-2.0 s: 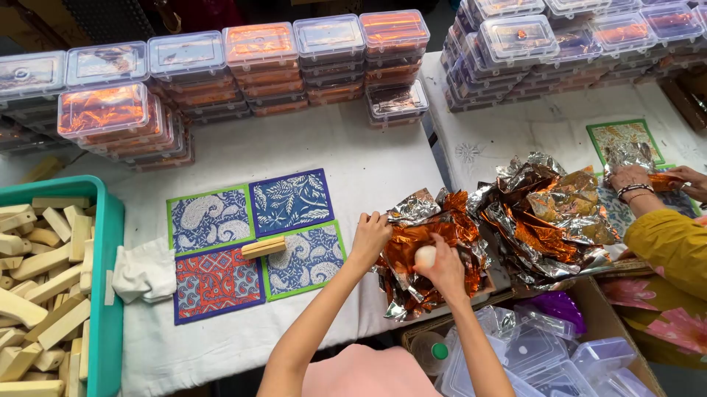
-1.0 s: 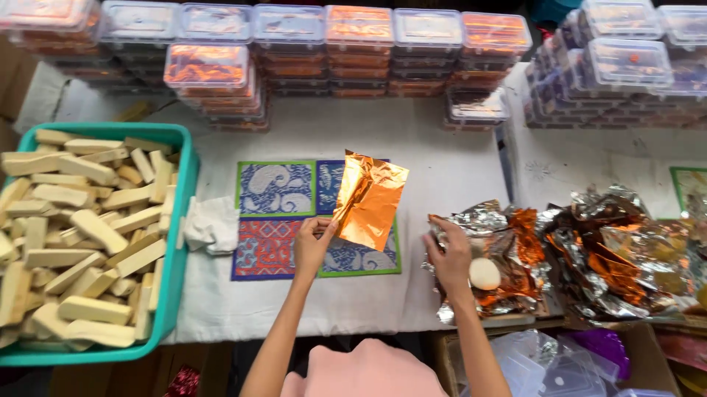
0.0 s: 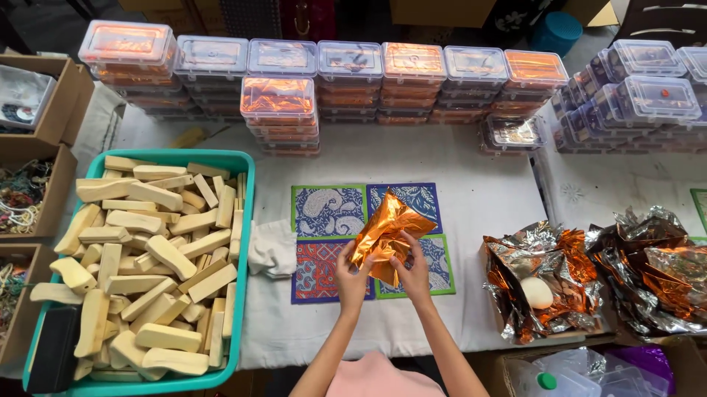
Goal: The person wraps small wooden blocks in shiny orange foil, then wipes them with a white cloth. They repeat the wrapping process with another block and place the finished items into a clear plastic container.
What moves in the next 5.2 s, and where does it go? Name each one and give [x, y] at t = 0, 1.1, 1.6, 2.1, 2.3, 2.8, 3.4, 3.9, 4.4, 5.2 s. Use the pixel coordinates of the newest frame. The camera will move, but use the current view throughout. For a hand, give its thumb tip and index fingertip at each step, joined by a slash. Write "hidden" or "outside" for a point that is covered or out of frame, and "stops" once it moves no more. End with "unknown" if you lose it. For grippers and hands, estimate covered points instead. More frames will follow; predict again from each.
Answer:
orange foil sheet: [390, 235] [294, 243] [366, 233] [367, 234] [370, 237] [369, 234] [376, 230] [375, 228] stops
bunch of small wooden blocks: hidden [379, 250] [418, 246] [380, 250] [377, 247] [380, 242] [388, 251] [388, 252] [383, 254] [384, 257]
left hand: [374, 258]/[355, 240] [292, 240]/[282, 234] [384, 267]/[388, 253] [400, 283]/[393, 266] [402, 288]/[400, 270] [360, 268]/[356, 259] [360, 249]/[358, 240] [356, 242]/[354, 239] [368, 276]/[357, 234] [379, 271]/[378, 247]
right hand: [391, 256]/[403, 231] [384, 260]/[384, 232] [419, 260]/[424, 240] [383, 262]/[382, 242] [381, 259]/[379, 239] [384, 253]/[381, 235] [393, 261]/[386, 242] [393, 263]/[386, 244] stops

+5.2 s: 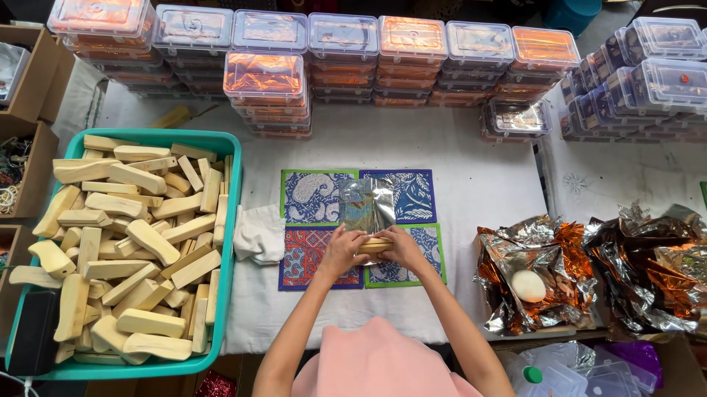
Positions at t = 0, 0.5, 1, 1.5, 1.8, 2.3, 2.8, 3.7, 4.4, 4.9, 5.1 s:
left hand: [369, 259]/[369, 236] [360, 257]/[362, 237] [361, 258]/[355, 232] [359, 252]/[355, 234] [366, 254]/[359, 229] [364, 264]/[362, 260] [365, 253]/[360, 246] [368, 250]/[366, 231] stops

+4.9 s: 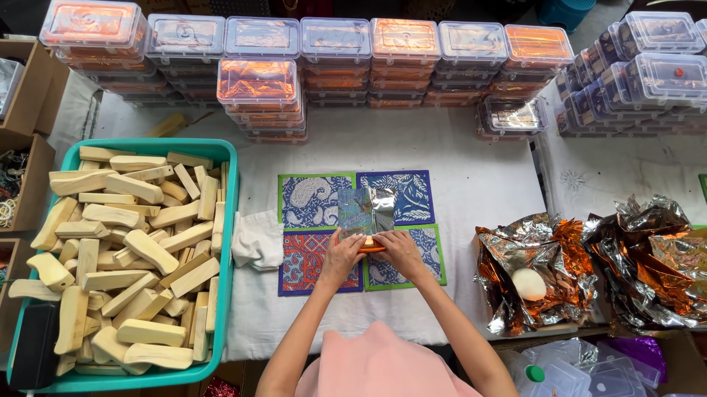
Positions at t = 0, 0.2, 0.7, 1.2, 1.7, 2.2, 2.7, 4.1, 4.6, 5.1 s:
right hand: [377, 253]/[374, 235] [378, 252]/[374, 234] [376, 246]/[371, 228] [377, 241]/[375, 223] [379, 238]/[376, 225] [381, 240]/[381, 226] [380, 239]/[380, 230] [380, 252]/[374, 229] stops

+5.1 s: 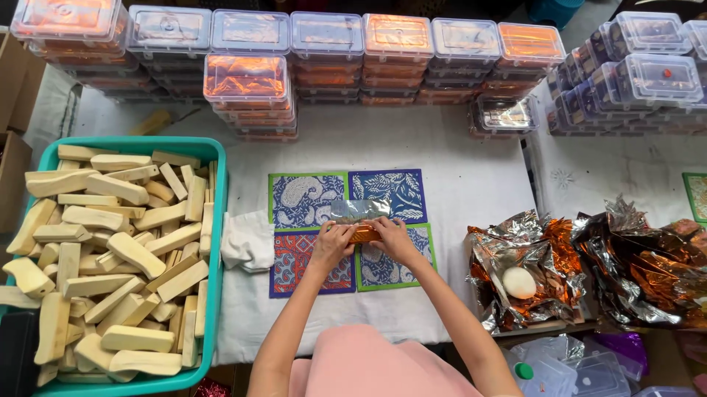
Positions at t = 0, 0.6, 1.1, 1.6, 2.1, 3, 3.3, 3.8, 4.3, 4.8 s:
orange foil sheet: [360, 219] [359, 220] [357, 219] [357, 218] [356, 217] [368, 225] [365, 230] [367, 256] [365, 266] [363, 270]
left hand: [353, 245]/[356, 225] [353, 246]/[354, 230] [352, 235]/[350, 222] [350, 224]/[345, 217] [348, 215]/[345, 201] [365, 237]/[369, 233] [359, 243]/[369, 240] [348, 252]/[362, 235] [351, 272]/[354, 244] [346, 280]/[350, 255]
right hand: [370, 245]/[364, 221] [375, 245]/[368, 224] [371, 235]/[366, 218] [369, 226]/[368, 211] [367, 218]/[363, 205] [378, 226]/[371, 225] [379, 228]/[369, 228] [369, 245]/[367, 244] [369, 257]/[366, 253] [367, 261]/[363, 256]

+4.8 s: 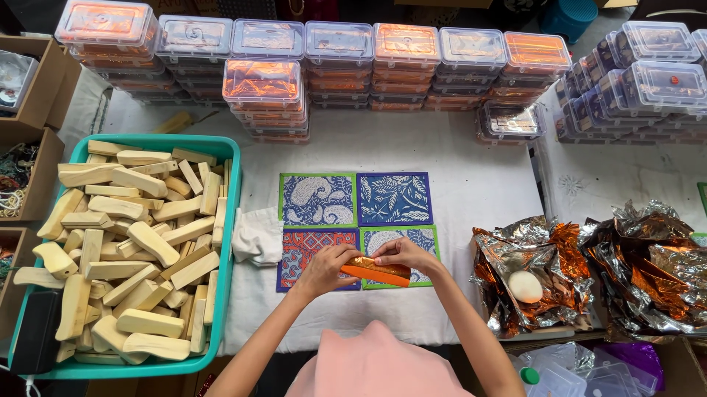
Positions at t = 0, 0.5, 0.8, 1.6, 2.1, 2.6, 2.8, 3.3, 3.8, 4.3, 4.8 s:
orange foil sheet: [372, 270] [363, 259] [360, 256] [322, 216] [304, 186] [298, 182] [297, 183] [297, 183] [302, 179] stops
white cloth: [257, 237] [257, 237] [257, 237] [257, 237] [257, 237] [257, 237] [257, 237] [257, 237] [257, 237] [260, 228] [370, 246]
left hand: [355, 280]/[359, 255] [350, 276]/[346, 251] [347, 271]/[341, 249] [314, 226]/[310, 227] [287, 190]/[287, 193] [280, 187]/[281, 189] [279, 185]/[279, 190] [279, 185]/[269, 188] [270, 190]/[260, 191] [274, 226]/[269, 215] [360, 236]/[361, 225]
right hand: [376, 262]/[372, 258] [383, 251]/[375, 227] [372, 269]/[365, 241] [331, 211]/[340, 193] [313, 175]/[321, 172] [302, 171]/[311, 170] [303, 172]/[312, 171] [303, 173]/[320, 162] [320, 173]/[334, 165] [388, 231]/[391, 221] [383, 231]/[375, 231]

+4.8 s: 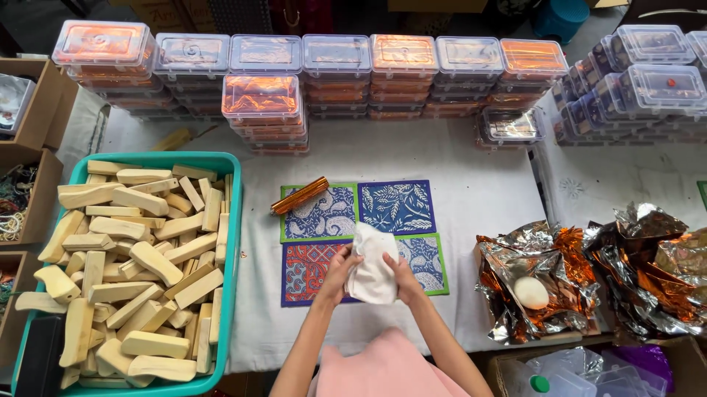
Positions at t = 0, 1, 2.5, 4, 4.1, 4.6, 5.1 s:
white cloth: [372, 264] [392, 252] [395, 250] [415, 253] [403, 252] [396, 243] [385, 262]
pale wooden block: [212, 211] [212, 211] [361, 255] stops
pale wooden block: [192, 194] [192, 194] [192, 194] [230, 192] [301, 212] [411, 271] [384, 243]
left hand: [362, 257]/[363, 245] [287, 267]/[286, 260] [352, 258]/[345, 250] [233, 204]/[227, 200] [298, 222]/[284, 209] [418, 291]/[411, 269] [389, 272]/[361, 240]
right hand: [386, 250]/[377, 250] [365, 264]/[378, 237] [392, 252]/[393, 238] [439, 245]/[422, 232] [429, 244]/[409, 232] [415, 242]/[409, 235] [396, 253]/[390, 248]

